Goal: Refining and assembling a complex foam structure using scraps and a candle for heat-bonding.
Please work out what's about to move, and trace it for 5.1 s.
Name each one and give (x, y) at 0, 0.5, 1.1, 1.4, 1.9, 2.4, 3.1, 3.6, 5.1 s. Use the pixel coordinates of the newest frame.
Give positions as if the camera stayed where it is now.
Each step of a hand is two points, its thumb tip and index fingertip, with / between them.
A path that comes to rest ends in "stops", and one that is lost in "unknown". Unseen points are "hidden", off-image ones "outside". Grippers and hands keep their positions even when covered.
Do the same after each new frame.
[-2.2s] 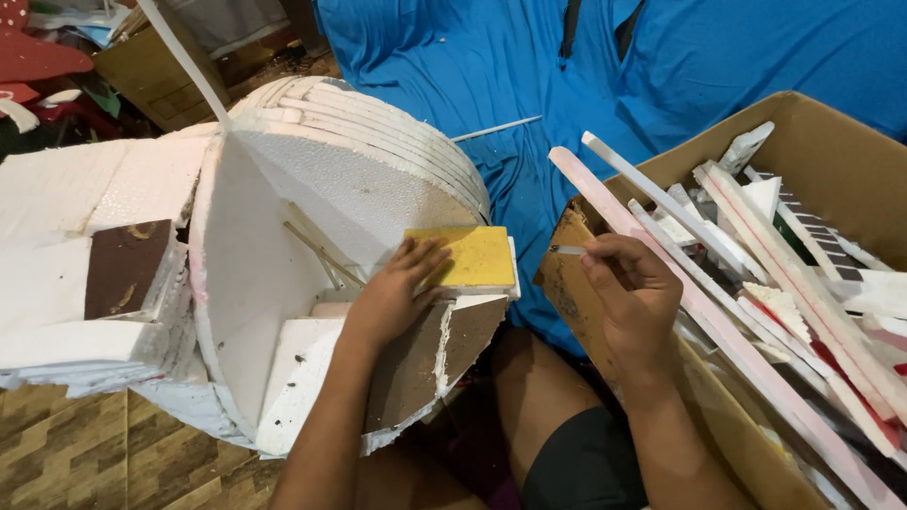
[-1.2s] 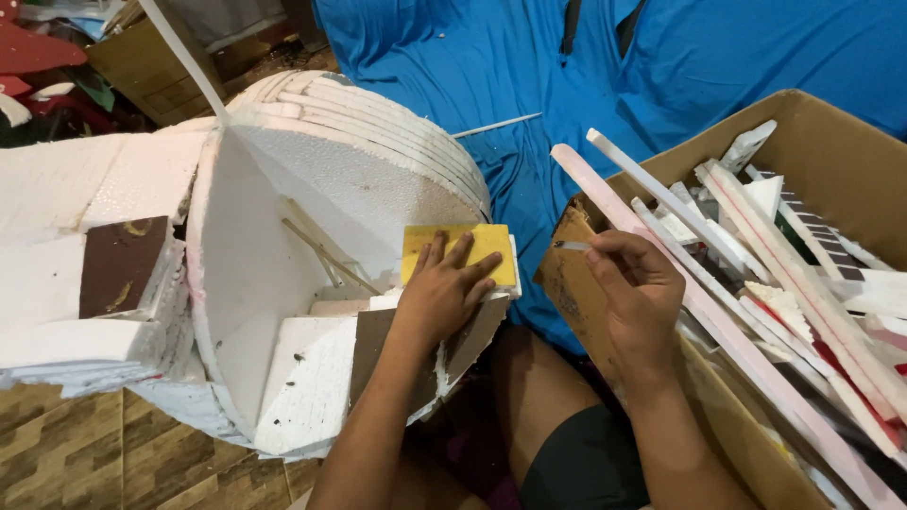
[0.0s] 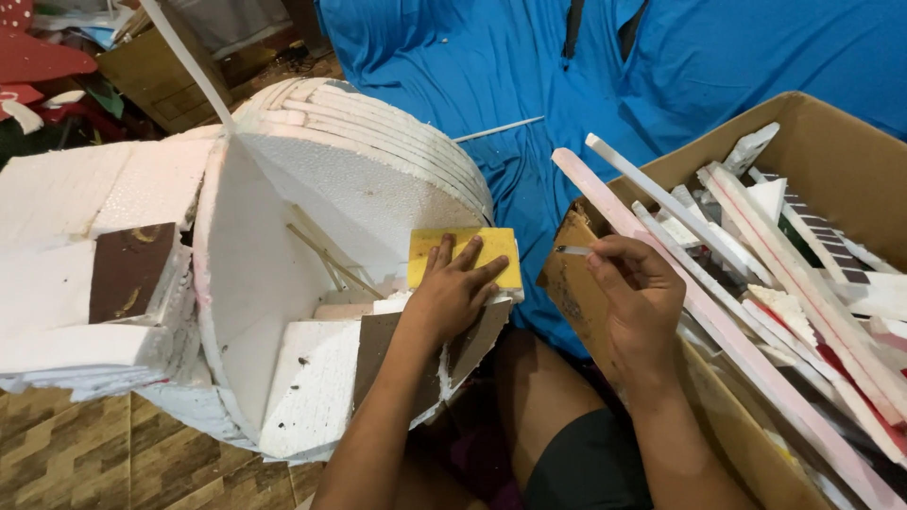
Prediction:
left hand: (497, 285)/(507, 258) (500, 288)/(511, 260) (501, 287)/(513, 260) (506, 287)/(516, 261) (474, 259)/(473, 233) (486, 277)/(462, 246) (489, 281)/(475, 247) (490, 285)/(480, 247) (474, 285)/(479, 258)

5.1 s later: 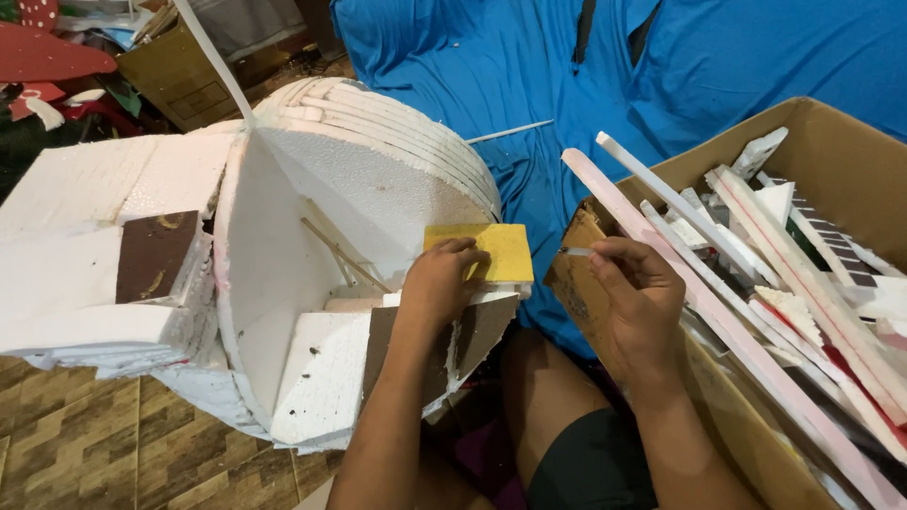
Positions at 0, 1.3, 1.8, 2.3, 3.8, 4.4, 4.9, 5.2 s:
short translucent glue stick: (578, 252) hidden outside outside outside outside outside outside
left hand: (481, 285)/(487, 258) (466, 290)/(473, 268) (463, 316)/(478, 281) (451, 337)/(462, 322) (452, 336)/(462, 324) (452, 336)/(465, 322) (446, 330)/(458, 318) (417, 314)/(422, 301)
right hand: (592, 256)/(598, 246) (480, 210)/(485, 198) outside outside outside outside outside outside

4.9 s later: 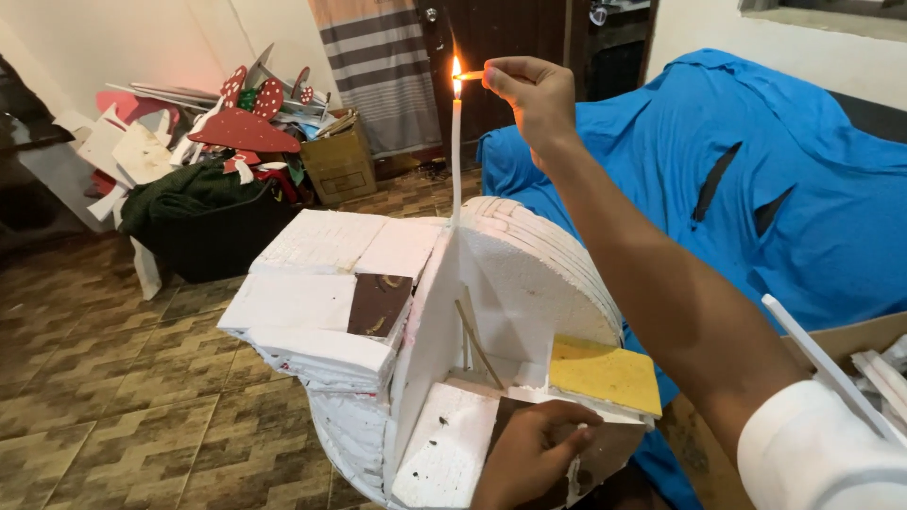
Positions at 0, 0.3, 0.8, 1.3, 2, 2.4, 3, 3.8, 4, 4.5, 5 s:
short translucent glue stick: (475, 75) (526, 141) (641, 413) (630, 421) stops
left hand: (590, 430)/(599, 423) (553, 408)/(556, 397) (576, 403)/(586, 370) (579, 403)/(597, 375) (585, 403)/(600, 376) (584, 404)/(599, 376) (584, 403)/(606, 385) (584, 404)/(608, 387) (584, 404)/(611, 389) (583, 403)/(610, 391) (584, 409)/(608, 400)
right hand: (482, 74)/(485, 65) (547, 150)/(550, 134) (647, 418)/(654, 412) (634, 430)/(641, 424) (623, 426)/(628, 423) (622, 425)/(628, 423) (622, 425)/(625, 423) (621, 424)/(625, 424) (621, 424)/(626, 425) (625, 426)/(632, 427) (628, 428)/(635, 428)

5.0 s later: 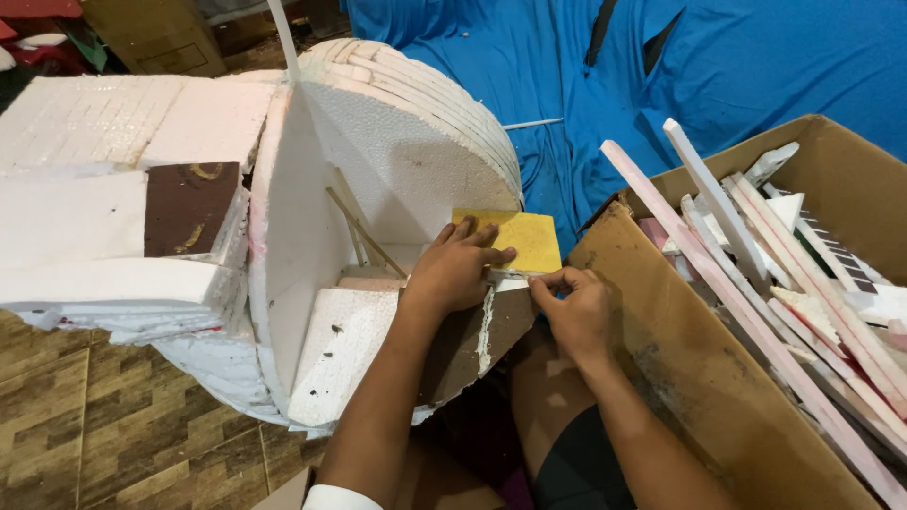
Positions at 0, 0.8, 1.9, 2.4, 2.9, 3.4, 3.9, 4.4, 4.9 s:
short translucent glue stick: (527, 278) (601, 237) outside outside (374, 410) (398, 266) (414, 282) stops
left hand: (490, 274)/(512, 261) (479, 291)/(511, 252) outside outside (459, 464)/(469, 451) (501, 445)/(508, 436) (505, 453)/(511, 443) stops
right hand: (532, 284)/(539, 283) (615, 240)/(618, 246) outside outside (419, 264)/(416, 240) (411, 269)/(412, 266) (410, 287)/(397, 287) (411, 279)/(396, 287) (405, 281)/(392, 290)

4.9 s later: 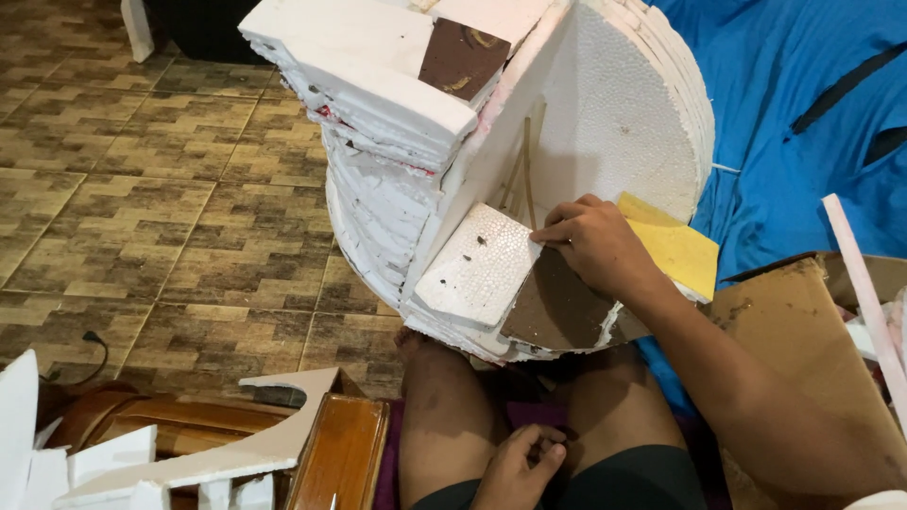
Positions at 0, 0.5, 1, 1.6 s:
right hand: (549, 235)/(532, 238) (546, 241)/(538, 246) (547, 241)/(531, 242) (717, 171)/(676, 155)

